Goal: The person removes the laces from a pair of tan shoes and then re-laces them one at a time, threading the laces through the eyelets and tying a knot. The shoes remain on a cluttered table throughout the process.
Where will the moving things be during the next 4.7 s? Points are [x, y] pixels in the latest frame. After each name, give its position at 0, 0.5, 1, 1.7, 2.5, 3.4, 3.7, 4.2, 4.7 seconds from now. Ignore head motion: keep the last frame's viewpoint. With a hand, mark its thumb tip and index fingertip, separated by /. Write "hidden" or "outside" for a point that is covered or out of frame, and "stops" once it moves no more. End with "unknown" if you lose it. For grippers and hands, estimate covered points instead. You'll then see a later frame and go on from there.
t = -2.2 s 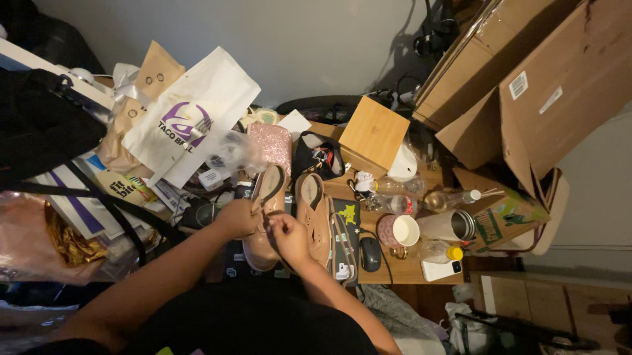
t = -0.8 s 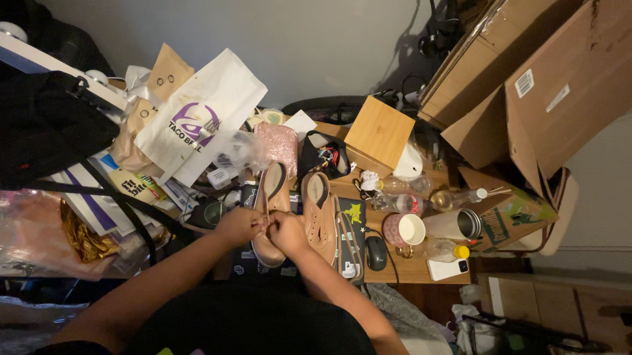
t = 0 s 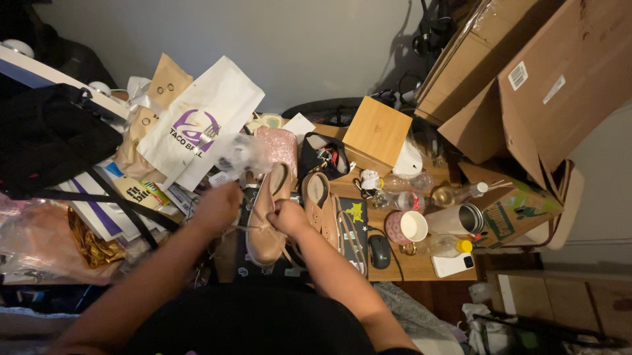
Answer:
tan shoelace: [235, 225] [178, 175] [233, 212] [256, 226] stops
left hand: [234, 198]/[235, 198] [78, 96]/[79, 104] [256, 179]/[252, 170] [258, 216]/[255, 216] [262, 218]/[251, 218] [262, 223]/[268, 215] [260, 223]/[260, 221] stops
right hand: [268, 215]/[273, 214] [267, 218]/[273, 216] [272, 229]/[273, 224] [272, 231]/[273, 229] [272, 229]/[275, 226] [271, 231]/[273, 227] [271, 228]/[271, 228] [271, 229]/[273, 226] [274, 231]/[275, 223]

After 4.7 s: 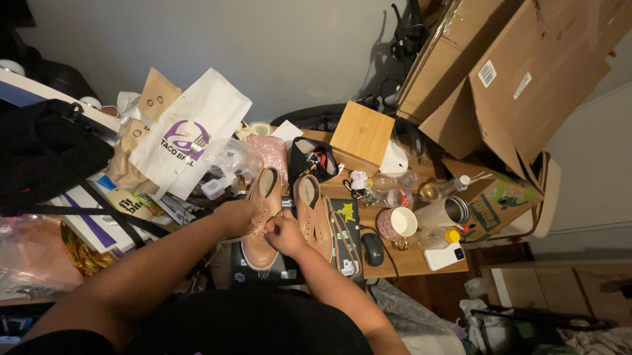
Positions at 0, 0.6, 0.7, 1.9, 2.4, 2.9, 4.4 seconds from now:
tan shoelace: [253, 231] [254, 230] [252, 229] [254, 230] [263, 222] [266, 234] [255, 212]
left hand: [252, 225]/[251, 222] [259, 221]/[252, 220] [259, 215]/[258, 212] [258, 211]/[251, 199] [257, 199]/[255, 200] [264, 225]/[265, 227] [270, 224]/[271, 223]
right hand: [268, 235]/[269, 227] [271, 235]/[272, 229] [278, 225]/[275, 215] [289, 219]/[285, 214] [280, 218]/[274, 204] [262, 222]/[281, 222] [281, 224]/[280, 230]

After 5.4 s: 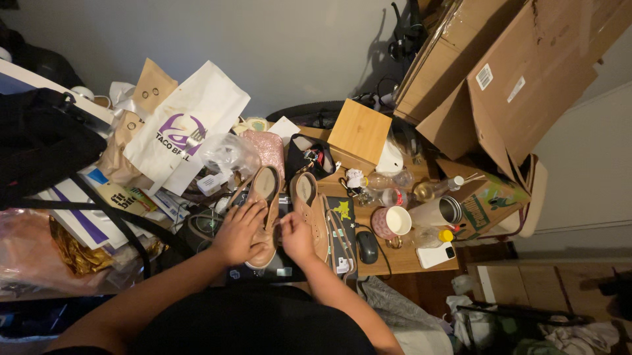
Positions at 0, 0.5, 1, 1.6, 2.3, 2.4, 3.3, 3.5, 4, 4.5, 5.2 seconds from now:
tan shoelace: [272, 227] [312, 209] [356, 201] [319, 222] [257, 227] [257, 227] [246, 221] [245, 221] [249, 215] stops
left hand: [267, 247]/[264, 208] [265, 247]/[257, 208] [265, 246]/[256, 207] [252, 217]/[255, 198] [257, 215]/[259, 200] [260, 217]/[253, 204] [244, 209]/[238, 207] [246, 208]/[240, 207] [247, 222]/[244, 221] [239, 214]/[240, 214] [242, 214]/[239, 212]
right hand: [284, 220]/[285, 222] [370, 186]/[369, 190] [461, 172]/[458, 173] [402, 173]/[403, 175] [265, 233]/[262, 230] [264, 232]/[264, 229] [254, 223]/[254, 224] [253, 225]/[256, 226] [258, 223]/[251, 218] [250, 231]/[254, 222] [253, 228]/[253, 223]

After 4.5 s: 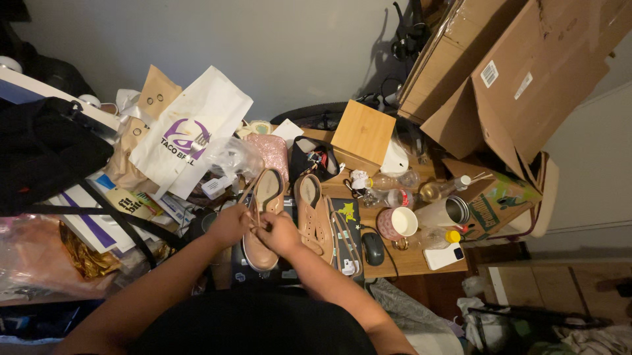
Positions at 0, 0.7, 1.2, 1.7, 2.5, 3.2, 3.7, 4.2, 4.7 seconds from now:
tan shoelace: [253, 215] [250, 216] [241, 206] [227, 176] [217, 182] [226, 203] [231, 202] [241, 213] [239, 215]
left hand: [246, 215]/[246, 215] [248, 215]/[245, 213] [218, 167]/[218, 169] [173, 96]/[171, 94] [166, 110]/[164, 111] [244, 226]/[243, 221] [250, 235]/[246, 234] [210, 196]/[220, 207] [201, 182]/[221, 165]
right hand: [256, 231]/[260, 222] [259, 228]/[259, 223] [258, 230]/[264, 230] [260, 230]/[268, 229] [286, 229]/[281, 215] [278, 218]/[274, 193] [275, 224]/[273, 200] [273, 232]/[269, 201] [267, 214]/[275, 205]

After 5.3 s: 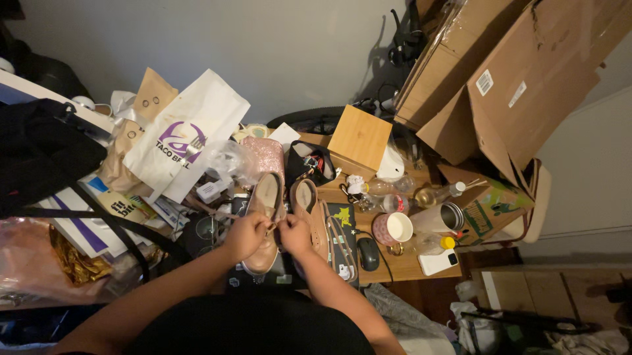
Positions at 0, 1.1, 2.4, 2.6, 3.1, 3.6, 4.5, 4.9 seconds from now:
tan shoelace: [252, 221] [257, 217] [259, 226] [261, 226] [266, 226] [289, 220] [319, 208] [330, 208]
left hand: [267, 223]/[268, 221] [265, 227]/[266, 227] [253, 240]/[246, 225] [261, 243]/[244, 214] [257, 243]/[243, 218] [255, 242]/[242, 218] [257, 243]/[247, 214] [256, 242]/[244, 213]
right hand: [280, 220]/[280, 223] [280, 220]/[277, 223] [286, 220]/[285, 222] [282, 221]/[280, 224] [288, 222]/[289, 223] [338, 211]/[339, 213] [401, 189]/[397, 192] [439, 188]/[435, 190]

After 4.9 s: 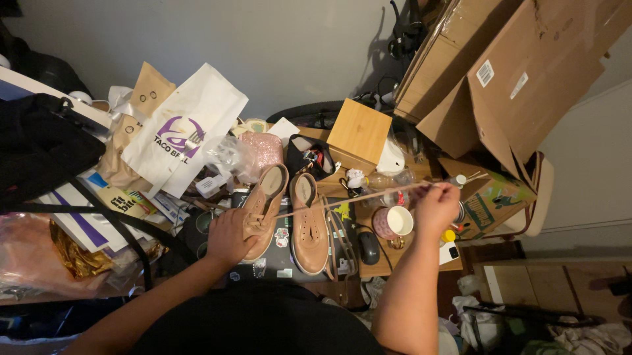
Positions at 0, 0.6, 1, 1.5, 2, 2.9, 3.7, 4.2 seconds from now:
tan shoelace: [331, 204] [309, 219] [277, 215] [260, 222] [262, 223] [259, 226] [255, 220] [217, 204]
left hand: [256, 239]/[245, 210] [253, 205]/[248, 203] [262, 208]/[250, 206] [255, 211]/[251, 218] [251, 215]/[256, 217] [251, 219]/[254, 224] [242, 212]/[242, 213] [173, 160]/[176, 161]
right hand: [440, 184]/[436, 186] [392, 182]/[393, 186] [311, 198]/[313, 199] [271, 212]/[268, 212] [269, 215]/[272, 205] [263, 218]/[266, 211] [270, 209]/[267, 210] [271, 205]/[267, 208]

